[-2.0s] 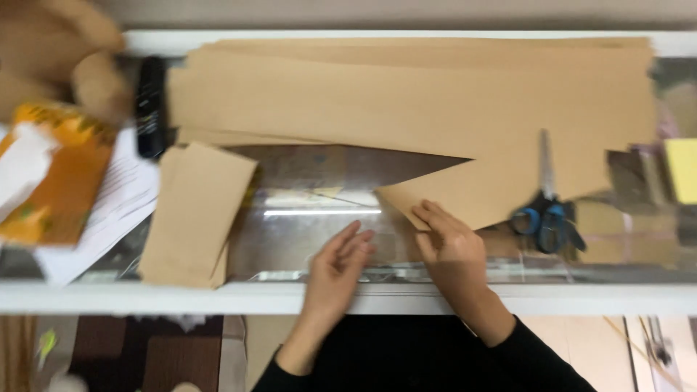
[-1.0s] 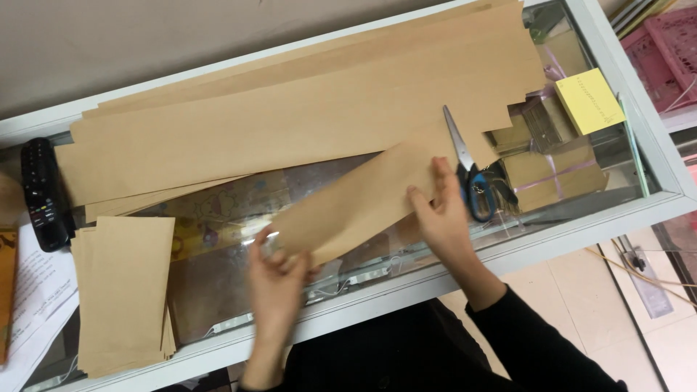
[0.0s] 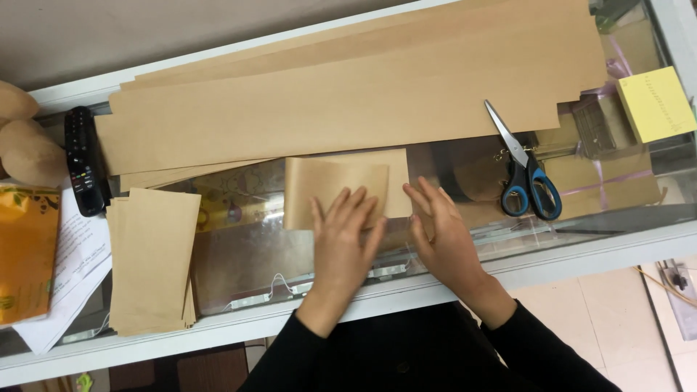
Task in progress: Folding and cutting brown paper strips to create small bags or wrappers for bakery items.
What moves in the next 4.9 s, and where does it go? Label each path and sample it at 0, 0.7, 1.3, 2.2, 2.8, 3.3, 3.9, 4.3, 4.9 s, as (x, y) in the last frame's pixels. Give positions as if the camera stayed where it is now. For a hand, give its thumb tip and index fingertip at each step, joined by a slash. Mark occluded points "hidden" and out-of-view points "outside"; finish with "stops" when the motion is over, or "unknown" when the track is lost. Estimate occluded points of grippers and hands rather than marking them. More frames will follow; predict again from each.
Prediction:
short brown paper strip: (343, 189) (351, 184) (356, 183) (357, 182) (353, 198) (352, 214) (355, 219) stops
left hand: (385, 224)/(376, 200) (399, 218)/(398, 190) (406, 216)/(406, 187) (407, 218)/(409, 186) (331, 206)/(311, 196) (324, 224)/(308, 216) (324, 234)/(308, 206) (326, 236)/(303, 205) (372, 227)/(368, 196)
right hand: (415, 220)/(415, 180) (420, 214)/(434, 168) (424, 214)/(441, 170) (416, 211)/(433, 172) (416, 211)/(428, 175) (411, 196)/(412, 182) (420, 203)/(415, 191) (419, 203)/(419, 192) (412, 210)/(415, 190)

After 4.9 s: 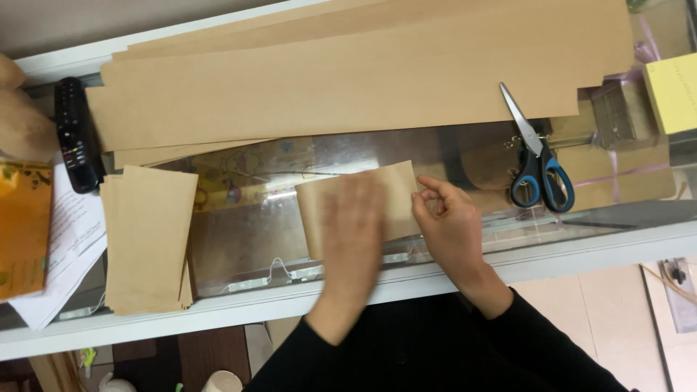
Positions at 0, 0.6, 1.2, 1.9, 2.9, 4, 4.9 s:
short brown paper strip: (359, 207) (359, 207) (364, 209) (368, 206) (368, 207) (371, 208) (369, 189)
left hand: (375, 216)/(371, 184) (322, 224)/(311, 189) (338, 261)/(310, 202) (333, 263)/(295, 195) (336, 281)/(303, 201) (360, 265)/(317, 212) (335, 256)/(325, 221)
right hand: (416, 199)/(421, 179) (420, 198)/(417, 185) (401, 206)/(402, 196) (309, 219)/(307, 215) (322, 266)/(328, 261) (363, 266)/(390, 219) (334, 270)/(325, 228)

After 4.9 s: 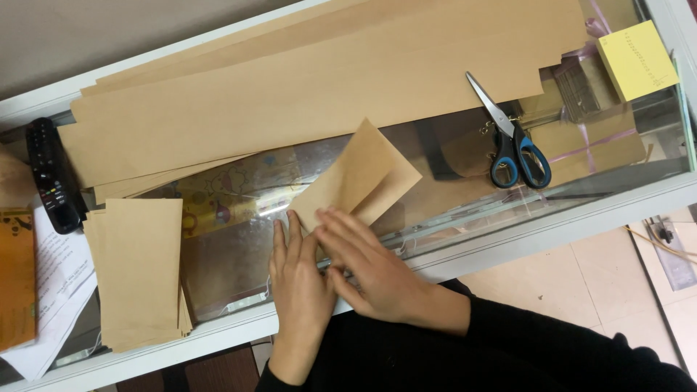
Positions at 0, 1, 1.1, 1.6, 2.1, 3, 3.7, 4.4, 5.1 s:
short brown paper strip: (354, 187) (300, 207) (310, 210) (314, 173) (306, 180) (309, 185) (317, 181) (330, 191) (338, 192)
blue and black scissors: (511, 137) (504, 142) (506, 145) (379, 276) (378, 266) (371, 253) (370, 254) (377, 245) (376, 235)
left hand: (330, 259)/(316, 225) (301, 229)/(301, 248) (303, 230)/(292, 250) (304, 193)/(314, 188) (312, 192)/(320, 189) (321, 196)/(329, 193) (319, 199)/(325, 189) (338, 208)/(335, 190) (342, 209)/(334, 184)
right hand: (329, 270)/(315, 230) (505, 176)/(522, 151) (509, 177)/(520, 153) (399, 326)/(383, 268) (402, 297)/(380, 267) (392, 283)/(364, 257) (388, 294)/(374, 255) (393, 276)/(374, 251) (387, 269)/(373, 240)

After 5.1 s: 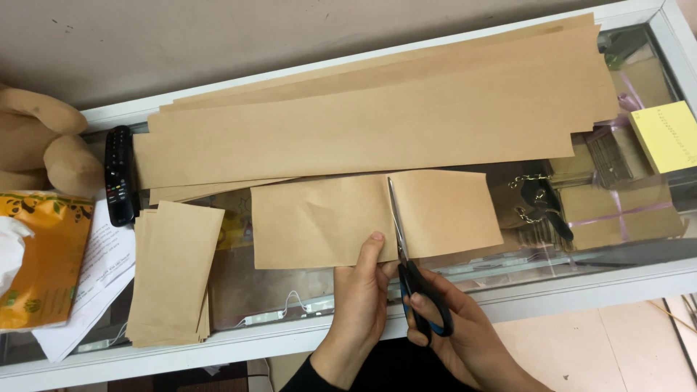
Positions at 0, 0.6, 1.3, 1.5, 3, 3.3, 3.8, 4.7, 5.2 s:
short brown paper strip: (376, 218) (370, 222) (370, 230) (317, 233) (465, 211) (418, 238) (404, 236) (415, 231) (374, 232)
blue and black scissors: (405, 265) (402, 266) (400, 267) (399, 264) (496, 179) stops
brown paper rectangle: hidden hidden hidden (449, 222) hidden (443, 191) (425, 187) (417, 234) (375, 239)
left hand: (378, 233)/(372, 210) (376, 236)/(374, 219) (372, 242)/(367, 223) (369, 244)/(364, 225) (503, 247)/(483, 250) outside/(686, 341) (510, 252)/(507, 247) (368, 264)/(369, 256) (322, 277)/(323, 267)
right hand: (413, 299)/(401, 270) (409, 301)/(401, 273) (405, 300)/(397, 273) (404, 299)/(397, 272) (483, 230)/(479, 221) (486, 230)/(484, 213) (461, 216)/(461, 196) (454, 210)/(449, 178) (430, 210)/(431, 180)

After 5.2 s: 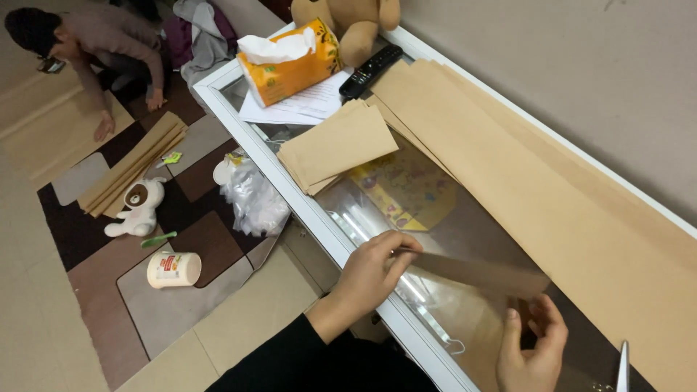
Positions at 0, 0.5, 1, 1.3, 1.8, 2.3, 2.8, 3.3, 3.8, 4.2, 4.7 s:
short brown paper strip: (477, 272) (371, 181) (338, 147) hidden hidden hidden hidden hidden hidden hidden hidden
stack of brown paper rectangles: (338, 146) (338, 146) (338, 146) (336, 146) (341, 155) (346, 121) (328, 125) (362, 159) (359, 153) stops
left hand: (413, 253)/(419, 249) (330, 189)/(332, 189) (301, 130)/(307, 120) (331, 126)/(332, 131) (332, 138)/(335, 135) (305, 124)/(321, 86) (307, 101)/(316, 90) (320, 132)/(329, 117) (342, 138)/(348, 140) (319, 143)/(334, 120) (313, 141)/(323, 112)
right hand: (516, 315)/(544, 300) (391, 229)/(414, 220) (337, 168)/(377, 176) (324, 124)/(367, 157) (334, 142)/(360, 162) (335, 151)/(373, 129) (330, 133)/(357, 120) (349, 180)/(382, 170) (357, 176)/(424, 161) (371, 182)/(388, 173) (366, 193)/(399, 170)

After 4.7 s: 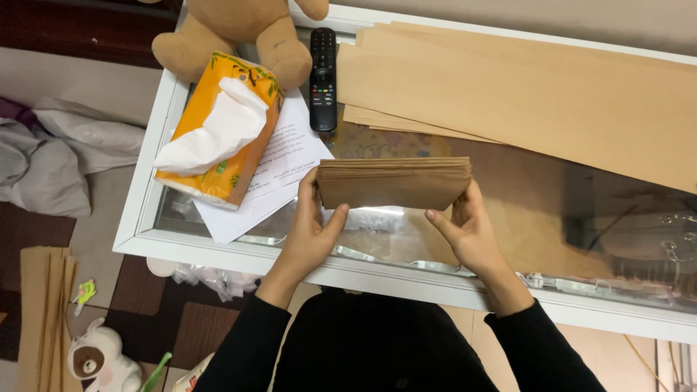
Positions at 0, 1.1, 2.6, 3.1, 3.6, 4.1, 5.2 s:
stack of brown paper rectangles: (394, 182) (419, 191) (362, 197) (356, 196) (357, 202) (361, 199) (378, 197)
left hand: (345, 207)/(327, 167) (347, 201)/(345, 162) (363, 272)/(339, 247) (349, 284)/(346, 249) (298, 201)/(303, 176) (317, 201)/(320, 174) (493, 224)/(504, 219)
right hand: (425, 212)/(446, 169) (455, 198)/(480, 171) (406, 146)/(385, 135) (390, 143)/(371, 134) (419, 182)/(442, 157) (395, 197)/(426, 174) (529, 154)/(535, 134)

